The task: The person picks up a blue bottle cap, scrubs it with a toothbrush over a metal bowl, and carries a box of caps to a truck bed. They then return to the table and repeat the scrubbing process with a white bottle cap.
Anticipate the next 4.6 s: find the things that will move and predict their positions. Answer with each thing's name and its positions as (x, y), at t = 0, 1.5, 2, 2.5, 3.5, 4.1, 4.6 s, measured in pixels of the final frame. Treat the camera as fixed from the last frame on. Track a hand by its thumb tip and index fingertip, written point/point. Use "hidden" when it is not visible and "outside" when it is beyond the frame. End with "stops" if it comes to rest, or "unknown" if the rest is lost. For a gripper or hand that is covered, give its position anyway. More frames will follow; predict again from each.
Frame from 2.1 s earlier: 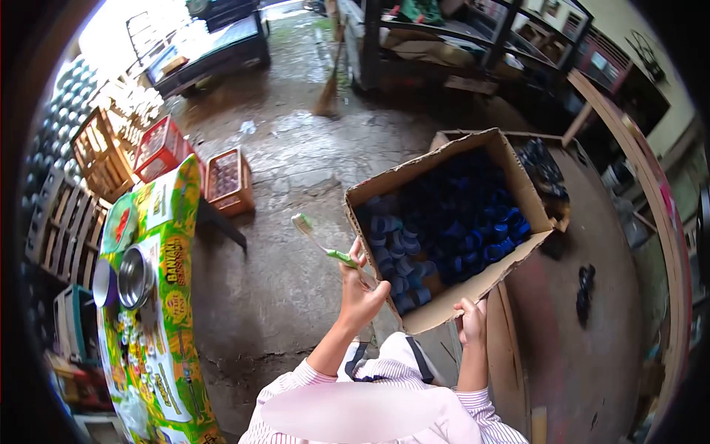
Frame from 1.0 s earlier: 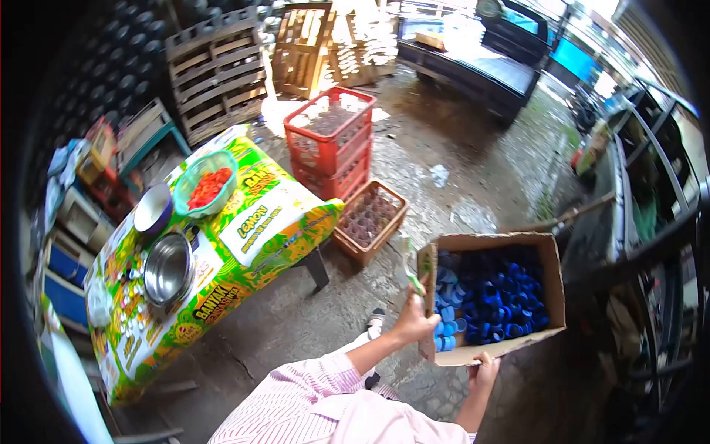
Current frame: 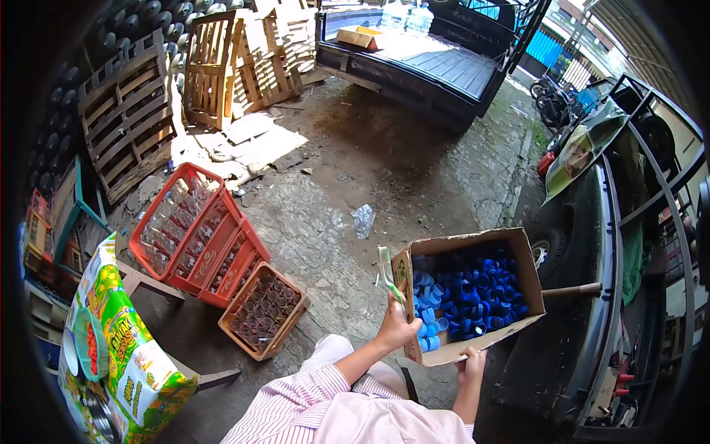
cardboard box of blue caps: (468, 295) (404, 93) (406, 63) (411, 51) (397, 42) (396, 40) (391, 39)
green and white toothbrush: (388, 277) (366, 86) (378, 58) (390, 51) hidden hidden hidden
left hand: (415, 319)/(403, 287) (379, 99)/(374, 89) (390, 67)/(384, 63) (403, 56)/(392, 54) (290, 126)/(285, 133) (293, 159)/(293, 161) (300, 147)/(299, 151)
right hand: (462, 351)/(478, 335) (407, 121)/(418, 121) (413, 80)/(422, 79) (423, 58)/(429, 55) (400, 51)/(402, 47) (395, 50)/(398, 46) (387, 48)/(388, 47)

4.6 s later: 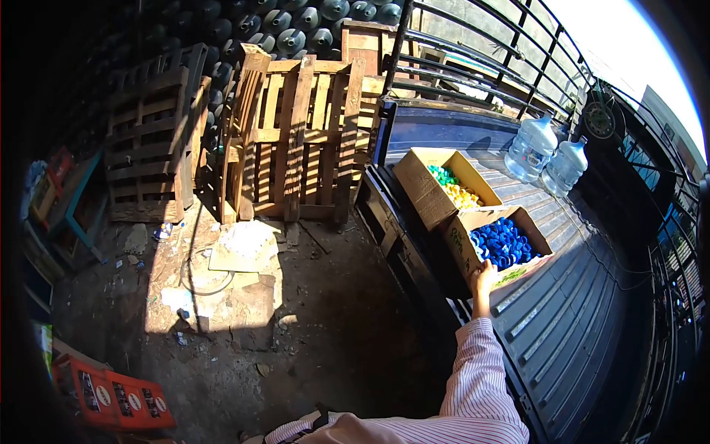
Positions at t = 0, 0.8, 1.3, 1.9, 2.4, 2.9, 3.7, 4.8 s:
left hand: (163, 440)/(166, 437) (154, 430)/(157, 426) outside outside unknown
right hand: (478, 270)/(481, 266) (436, 280)/(443, 252) (238, 422)/(237, 418) (192, 428)/(194, 426) outside unknown

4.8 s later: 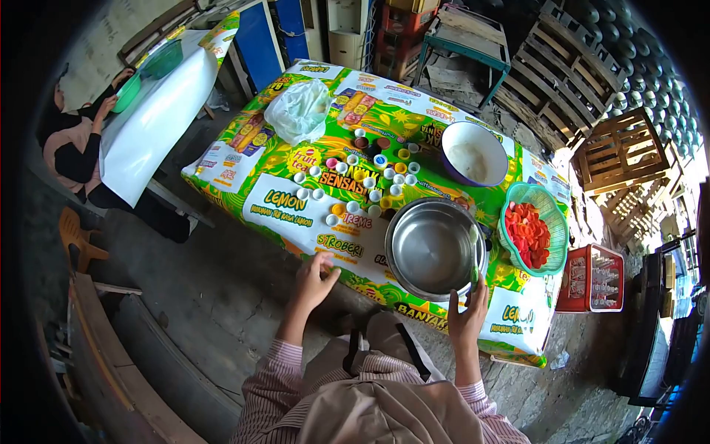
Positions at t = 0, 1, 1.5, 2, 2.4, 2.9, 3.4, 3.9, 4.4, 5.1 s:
green and white toothbrush: (475, 262) (462, 241) (444, 248) (439, 245) (440, 250) (450, 252) (445, 247) (459, 252) (458, 252) (458, 258)
white bottle cap with blue top: (332, 220) (332, 220) (332, 219) (333, 219) (333, 219) (354, 209) (391, 209) (443, 231) (449, 238) (447, 242)
left hand: (338, 271)/(330, 256) (341, 198)/(339, 183) (352, 209)/(358, 186) (334, 215)/(330, 194) (337, 227)/(335, 209) (355, 218)/(344, 182) (388, 219)/(384, 183) (439, 240)/(441, 228) (446, 251)/(441, 214) (440, 254)/(441, 210)
right hand: (456, 294)/(479, 271) (463, 267)/(469, 256) (438, 277)/(450, 263) (442, 278)/(449, 253) (448, 276)/(450, 260) (459, 279)/(459, 262) (457, 275)/(457, 259) (459, 291)/(471, 264) (458, 289)/(472, 264) (453, 295)/(468, 271)

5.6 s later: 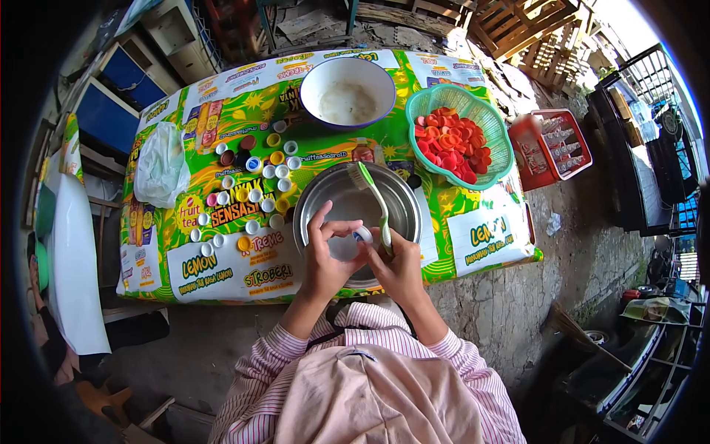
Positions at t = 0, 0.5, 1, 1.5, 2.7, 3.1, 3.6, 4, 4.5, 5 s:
green and white toothbrush: (379, 203) (387, 217) (391, 233) (388, 235) (381, 238) (381, 244) (384, 238) (375, 250) (409, 221) (387, 229)
white bottle cap with blue top: (363, 235) (357, 233) (357, 233) (355, 232) (348, 240) (356, 238) (355, 236) (350, 238) stops
left hand: (367, 249)/(331, 203) (349, 243)/(350, 224) (350, 238)/(354, 222) (350, 235)/(355, 217) (355, 248)/(352, 236) (361, 247)/(344, 214) (354, 246)/(341, 214) (348, 248)/(337, 210) (338, 248)/(339, 234) (343, 248)/(340, 246)
right hand: (365, 247)/(370, 234) (392, 258)/(395, 228) (410, 278)/(407, 244) (408, 281)/(405, 247) (405, 275)/(399, 244) (411, 275)/(401, 250) (411, 272)/(402, 245) (407, 279)/(398, 250) (419, 266)/(422, 235) (405, 266)/(401, 235)

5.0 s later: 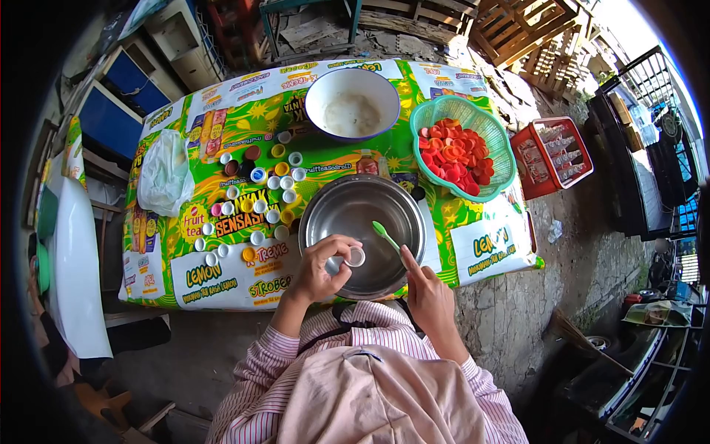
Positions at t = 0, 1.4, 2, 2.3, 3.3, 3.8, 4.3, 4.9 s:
green and white toothbrush: (392, 242) (385, 251) (393, 255) (412, 248) (406, 255) (423, 255) (338, 117) (329, 130)
white bottle cap with blue top: (354, 256) (361, 237) (363, 237) (349, 222) (355, 120) (334, 142) stops
white bowl with blue rim: (352, 103) (352, 103) (352, 103) (352, 103) (352, 103) (352, 103) (350, 103) (347, 126)
left hand: (349, 262)/(347, 259) (362, 247)/(347, 200) (362, 249)/(356, 206) (347, 234)/(356, 212) (358, 126)/(349, 110) (264, 171)/(242, 155) (274, 262)/(258, 242) (263, 245)/(235, 221)
right hand: (409, 279)/(406, 248) (407, 292)/(402, 261) (411, 296)/(407, 264) (427, 291)/(427, 262) (420, 293)/(422, 267) (428, 289)/(434, 268) (357, 153)/(363, 137) (333, 168)/(348, 158)

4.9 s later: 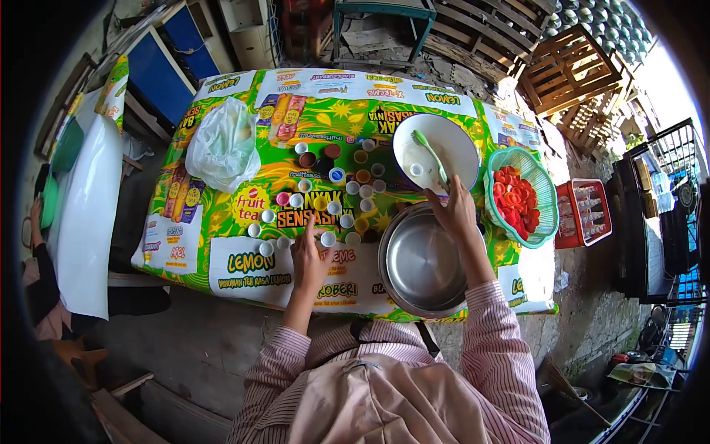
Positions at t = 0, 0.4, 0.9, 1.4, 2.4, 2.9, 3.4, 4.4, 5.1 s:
green and white toothbrush: (434, 157) (514, 243) (506, 290) (507, 296) (460, 286) (460, 277) (464, 283) (456, 280) (459, 278)
white bottle cap: (327, 239) (390, 242) (441, 259) (428, 255) (442, 268) (444, 272) (450, 267) (439, 263) (437, 264)
left hand: (333, 247)/(313, 217) (390, 253)/(392, 233) (436, 266)/(444, 254) (426, 265)/(435, 251) (440, 277)/(430, 224) (443, 280)/(430, 227) (451, 276)/(446, 237) (437, 268)/(443, 257) (438, 263)/(442, 253)
right hand: (430, 193)/(445, 187) (489, 265)/(496, 267) (487, 303)/(494, 309) (491, 309)/(500, 313) (470, 318)/(476, 290) (467, 313)/(476, 284) (472, 317)/(479, 288) (465, 317)/(472, 286) (464, 314)/(472, 285)

